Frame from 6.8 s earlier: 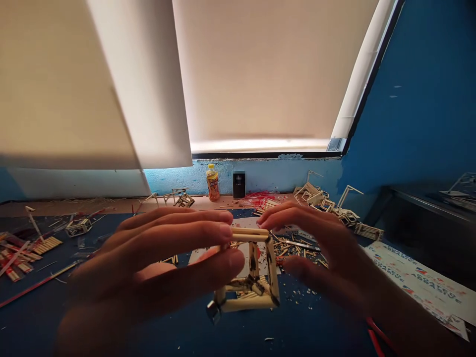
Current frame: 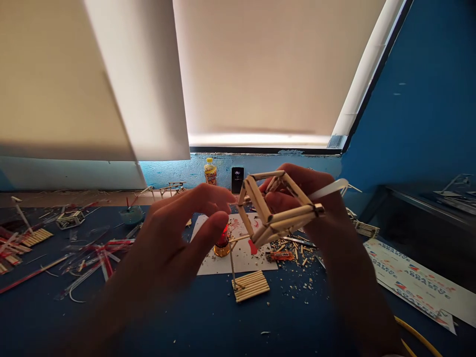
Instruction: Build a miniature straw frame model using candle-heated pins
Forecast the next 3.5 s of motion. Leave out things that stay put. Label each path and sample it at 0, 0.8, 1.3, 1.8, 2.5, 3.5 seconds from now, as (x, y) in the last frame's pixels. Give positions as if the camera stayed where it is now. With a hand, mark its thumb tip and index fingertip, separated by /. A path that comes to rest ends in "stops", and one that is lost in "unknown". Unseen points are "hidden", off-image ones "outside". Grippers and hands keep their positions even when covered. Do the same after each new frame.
wooden stick cube frame: (277, 207) (265, 210) (260, 211) (245, 205) (223, 197) (226, 202)
translucent white stick: (326, 190) (323, 195) (316, 196) (287, 176) hidden hidden
right hand: (257, 204)/(263, 199) (262, 204)/(279, 210) (258, 203)/(272, 208) (280, 152)/(259, 180) (228, 210)/(229, 211) (229, 213)/(230, 213)

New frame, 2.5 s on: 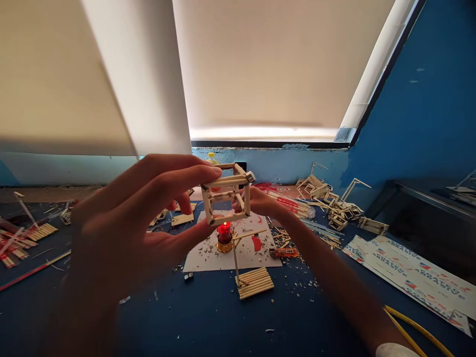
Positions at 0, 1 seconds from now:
left hand: (213, 206)/(215, 180) (224, 215)/(219, 183)

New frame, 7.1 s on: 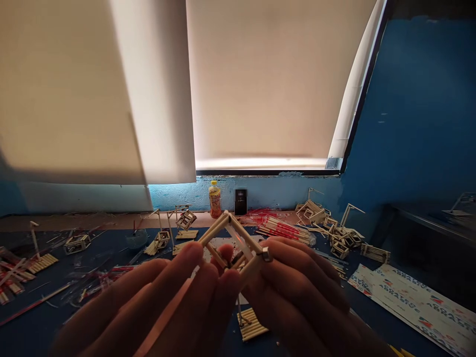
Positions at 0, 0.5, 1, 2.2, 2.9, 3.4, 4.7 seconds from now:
wooden stick cube frame: hidden hidden (214, 204) (224, 229) (225, 232) (213, 221) (223, 230)
translucent white stick: hidden hidden (270, 271) (256, 237) (251, 242) (270, 232) hidden

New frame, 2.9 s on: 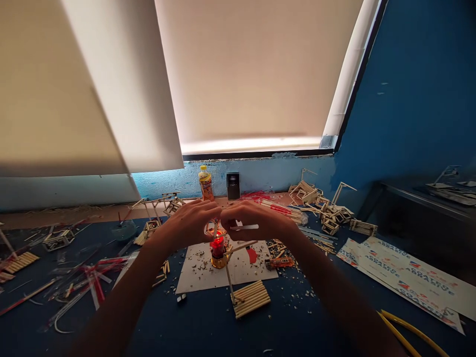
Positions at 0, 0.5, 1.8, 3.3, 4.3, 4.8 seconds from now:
wooden stick cube frame: (213, 219) (199, 208) (192, 222) (221, 213) (233, 237) (230, 233)
translucent white stick: (239, 228) (258, 217) hidden hidden hidden hidden
orange lighter: (280, 262) (280, 262) (280, 262) (280, 262) (275, 262) (277, 244)
left hand: (216, 229)/(222, 222) (193, 212)/(205, 203) (152, 247)/(181, 248) (216, 232)/(209, 196) (230, 253)/(225, 221) (227, 248)/(221, 224)
right hand: (232, 232)/(236, 233) (242, 222)/(245, 223) (246, 204)/(255, 211) (221, 222)/(217, 215) (275, 265)/(278, 262) (275, 250)/(277, 249)

